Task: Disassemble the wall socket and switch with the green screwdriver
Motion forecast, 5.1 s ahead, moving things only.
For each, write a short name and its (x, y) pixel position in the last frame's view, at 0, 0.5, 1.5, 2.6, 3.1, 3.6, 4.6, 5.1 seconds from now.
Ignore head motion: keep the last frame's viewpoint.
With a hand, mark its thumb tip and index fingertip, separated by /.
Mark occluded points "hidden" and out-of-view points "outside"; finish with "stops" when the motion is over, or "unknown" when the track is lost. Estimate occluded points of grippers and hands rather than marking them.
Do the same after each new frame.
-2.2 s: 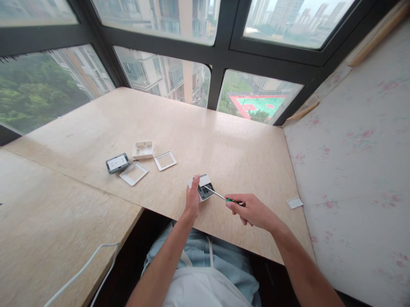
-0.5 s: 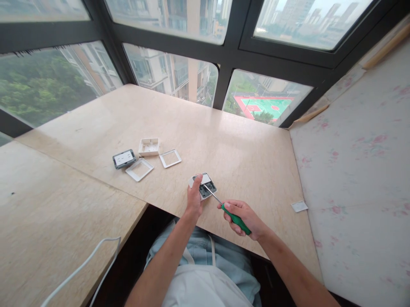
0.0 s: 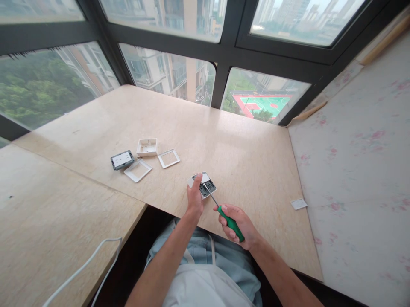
green screwdriver: (224, 215) (223, 216) (235, 210) (226, 214) (254, 201) (243, 190) (230, 185) (228, 183)
dark gray switch module in white box: (204, 186) (205, 186) (206, 189) (209, 192) (204, 187) (204, 188) (206, 196) (206, 196)
white switch rocker cover: (205, 177) (207, 178) (207, 180) (234, 170) (251, 163) stops
left hand: (201, 174)/(202, 177) (204, 174)/(204, 177) (204, 178)/(204, 180) (207, 181)/(205, 181) (198, 179)/(198, 180) (200, 184)/(191, 180) (212, 209)/(200, 182) (212, 208)/(200, 182)
right hand: (221, 206)/(214, 209) (223, 211)/(216, 212) (230, 201)/(225, 208) (220, 203)/(219, 209) (250, 196)/(246, 195) (241, 197)/(243, 188) (227, 185)/(233, 177) (226, 184)/(232, 177)

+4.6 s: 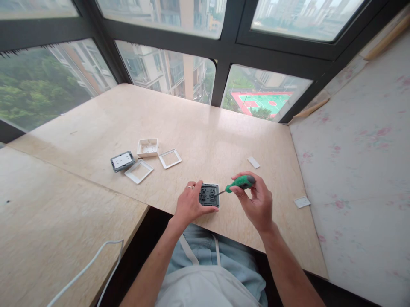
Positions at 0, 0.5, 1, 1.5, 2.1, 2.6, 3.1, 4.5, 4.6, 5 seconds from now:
green screwdriver: (235, 185) (234, 184) (233, 181) (228, 193) (232, 192) (232, 189) (230, 190) (228, 185) stops
right hand: (232, 185)/(239, 177) (231, 185)/(237, 177) (231, 183)/(237, 174) (226, 203)/(223, 190) (232, 199)/(232, 187) (232, 196)/(232, 184) (231, 194)/(230, 184) (221, 168)/(230, 167) (224, 171)/(226, 171) (219, 171)/(228, 166)

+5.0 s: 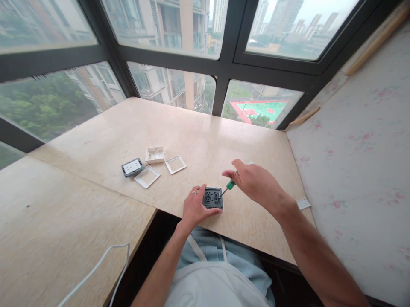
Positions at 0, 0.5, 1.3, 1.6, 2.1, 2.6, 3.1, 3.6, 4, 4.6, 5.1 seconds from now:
green screwdriver: (231, 185) (230, 182) (229, 174) (233, 176) (236, 177) (237, 176) (235, 176) (233, 171) (220, 174) (220, 175) (215, 173)
dark gray switch module in white box: (213, 199) (214, 195) (217, 189) stops
left hand: (220, 209)/(206, 185) (221, 206)/(207, 182) (223, 200)/(210, 176) stops
right hand: (223, 173)/(231, 169) (223, 172)/(229, 165) (234, 176)/(218, 165) (228, 163)/(238, 163) (232, 166)/(239, 162) (231, 166)/(237, 163) (231, 165)/(237, 162) (230, 162)/(234, 167) (216, 168)/(221, 171) (218, 166)/(222, 171) (211, 176)/(208, 170)

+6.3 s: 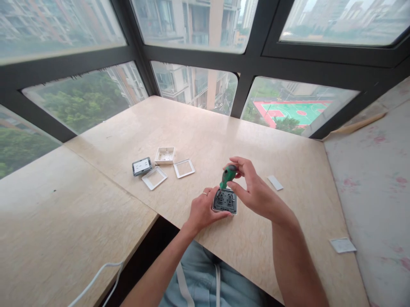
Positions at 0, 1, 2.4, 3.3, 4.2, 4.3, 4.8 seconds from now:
green screwdriver: (226, 177) (230, 173) (231, 176) (238, 183) (231, 180) (230, 180) (227, 178)
right hand: (230, 180)/(228, 162) (217, 173)/(232, 168) (223, 178)/(223, 166) (237, 172)/(236, 167) (232, 179)/(221, 162) (227, 181)/(220, 164) (223, 181)/(232, 169)

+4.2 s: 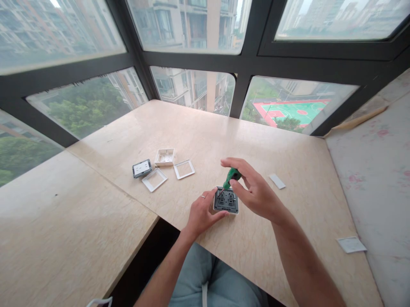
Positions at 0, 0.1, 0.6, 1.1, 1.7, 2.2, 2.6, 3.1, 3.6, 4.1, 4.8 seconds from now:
green screwdriver: (230, 177) (229, 178) (227, 176) (235, 182) (234, 181) (229, 181) (235, 181) (236, 186) (234, 184) stops
right hand: (231, 177)/(219, 159) (226, 179)/(218, 161) (222, 179)/(231, 167) (226, 182)/(228, 176) (232, 179)/(225, 162) (220, 183)/(231, 174) (230, 179)/(226, 167) (233, 180)/(224, 165) (222, 185)/(225, 168) (232, 182)/(227, 170) (224, 180)/(227, 163)

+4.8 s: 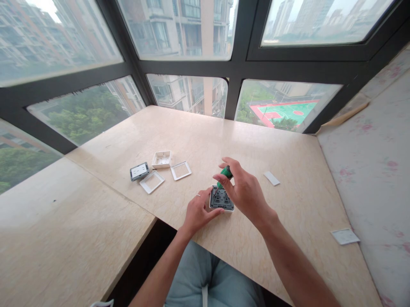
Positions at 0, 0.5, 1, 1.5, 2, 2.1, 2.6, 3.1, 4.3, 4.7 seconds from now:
green screwdriver: (224, 176) (226, 178) (225, 189) (243, 191) (278, 212) (278, 212) (278, 212) (278, 212) hidden hidden
right hand: (215, 176)/(218, 161) (222, 182)/(215, 160) (224, 195)/(216, 174) (233, 199)/(229, 180) (233, 215)/(225, 195) (233, 214)/(226, 196) (233, 215)/(227, 197) (232, 215)/(226, 196) (227, 215)/(225, 202) (227, 216)/(224, 201)

